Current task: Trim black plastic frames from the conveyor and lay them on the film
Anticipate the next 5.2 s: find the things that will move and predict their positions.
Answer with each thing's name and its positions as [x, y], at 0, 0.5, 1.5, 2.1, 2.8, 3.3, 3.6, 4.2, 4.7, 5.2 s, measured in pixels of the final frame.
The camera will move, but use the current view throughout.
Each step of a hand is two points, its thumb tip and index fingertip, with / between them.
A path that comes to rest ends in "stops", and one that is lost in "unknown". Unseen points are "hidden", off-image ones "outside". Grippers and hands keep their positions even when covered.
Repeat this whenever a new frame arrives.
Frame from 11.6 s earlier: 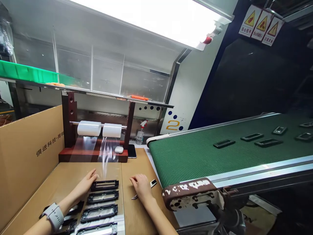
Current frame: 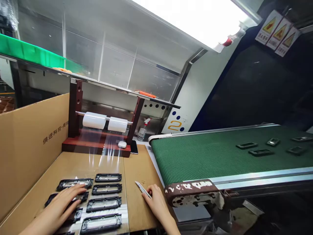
silver utility knife: [145, 192] [140, 197] [127, 212] [130, 204] [133, 196] [136, 190] [137, 187] [140, 180] hidden hidden
left hand: [77, 201]/[86, 191] [81, 216]/[92, 196] unknown
right hand: [147, 193]/[148, 194] [116, 209]/[112, 203] [132, 211]/[130, 208] [104, 194]/[101, 192] [135, 193]/[133, 193] [108, 182]/[106, 180] [105, 180]/[104, 180] [140, 179]/[138, 179] [70, 222]/[63, 218] [58, 229]/[52, 224]

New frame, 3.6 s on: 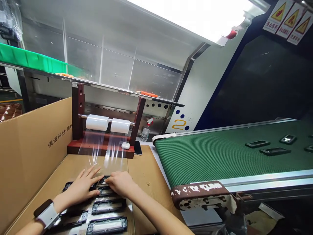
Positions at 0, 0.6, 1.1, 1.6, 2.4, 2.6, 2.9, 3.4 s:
silver utility knife: [142, 189] [145, 183] hidden hidden hidden hidden hidden hidden
left hand: [97, 190]/[104, 176] [94, 185]/[101, 172] outside/[45, 211] outside/[49, 213] [47, 213]/[60, 196] stops
right hand: [109, 183]/[108, 183] [144, 181]/[142, 182] [75, 226]/[68, 221] [64, 232]/[58, 227] [79, 207]/[72, 206] [67, 208]/[62, 206] [72, 206]/[66, 205] [103, 202]/[98, 202]

